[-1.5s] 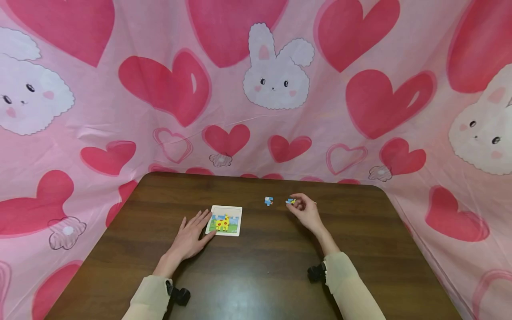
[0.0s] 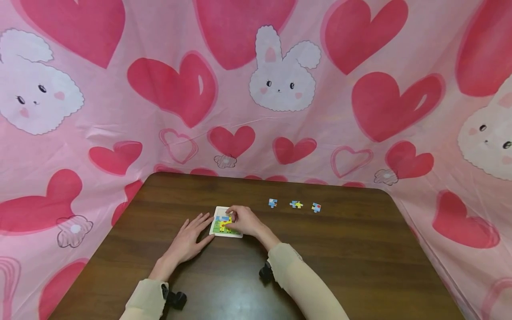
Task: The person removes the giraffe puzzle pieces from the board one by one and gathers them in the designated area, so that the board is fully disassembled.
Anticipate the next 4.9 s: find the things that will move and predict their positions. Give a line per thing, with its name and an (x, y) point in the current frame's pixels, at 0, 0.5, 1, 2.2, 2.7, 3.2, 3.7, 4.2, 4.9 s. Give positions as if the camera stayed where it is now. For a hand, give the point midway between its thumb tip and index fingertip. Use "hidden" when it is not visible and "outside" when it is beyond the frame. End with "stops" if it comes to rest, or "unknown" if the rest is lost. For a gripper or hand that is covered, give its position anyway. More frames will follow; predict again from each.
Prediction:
blue and green puzzle piece: (220, 220) (220, 220) (220, 220) (220, 219) (220, 219) (220, 220) (222, 219) (223, 218) (229, 213)
right hand: (224, 223) (222, 224) (221, 223) (221, 223) (220, 223) (219, 224) (222, 223) (223, 222) (230, 215)

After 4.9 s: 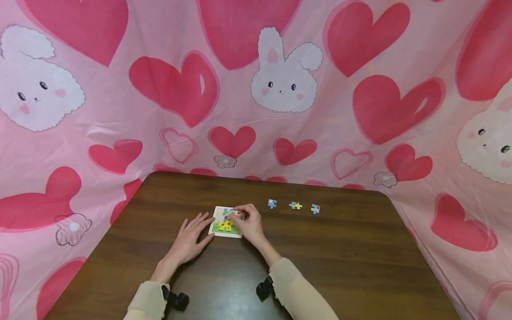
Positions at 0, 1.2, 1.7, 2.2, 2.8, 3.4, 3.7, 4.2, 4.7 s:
blue and green puzzle piece: (229, 213) (262, 214) (266, 218) (270, 221) stops
right hand: (230, 215) (263, 218) (268, 221) (272, 224) (272, 224) (265, 221) (246, 222) (228, 222) (226, 222)

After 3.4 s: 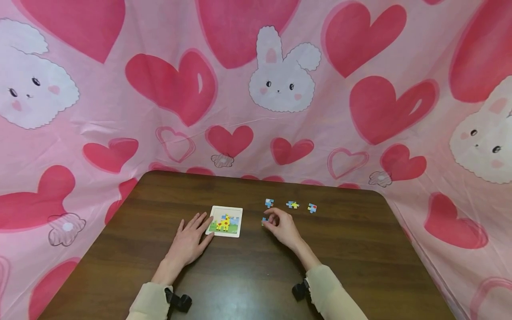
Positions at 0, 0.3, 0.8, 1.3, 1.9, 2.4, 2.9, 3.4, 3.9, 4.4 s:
yellow giraffe body puzzle piece: (226, 220) (226, 220) (226, 220) (226, 220) (226, 218) (226, 219) (225, 219) (226, 218) (233, 211) (250, 213)
right hand: (263, 221) (244, 222) (225, 222) (223, 221) (223, 221) (223, 221) (222, 222) (223, 221) (232, 215) (249, 215)

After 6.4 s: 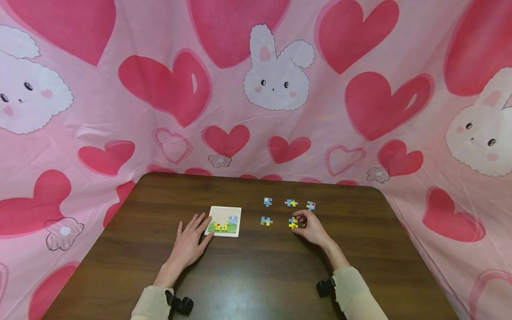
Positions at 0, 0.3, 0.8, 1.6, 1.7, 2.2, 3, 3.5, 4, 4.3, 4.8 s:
right hand: (294, 225) (292, 219) (273, 217) (236, 224) (235, 225) (233, 226) (233, 225) (234, 225) (232, 226) (229, 226) (233, 224)

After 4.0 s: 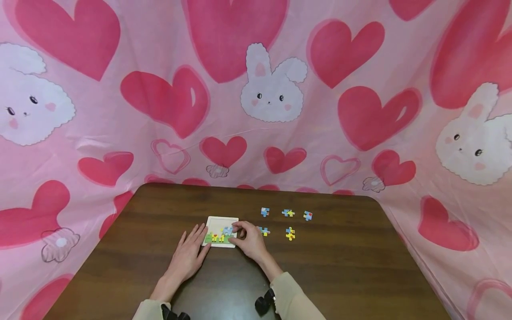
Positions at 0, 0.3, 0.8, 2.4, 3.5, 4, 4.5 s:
light blue puzzle piece with yellow tab: (228, 231) (228, 231) (229, 229) (254, 217) (304, 229) (308, 234) (307, 235)
right hand: (229, 235) (226, 236) (230, 233) (255, 219) (307, 232) (312, 237) (309, 236)

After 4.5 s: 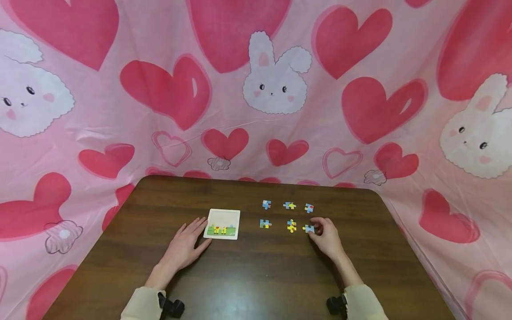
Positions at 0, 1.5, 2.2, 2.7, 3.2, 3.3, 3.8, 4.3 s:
right hand: (311, 229) (212, 233) stops

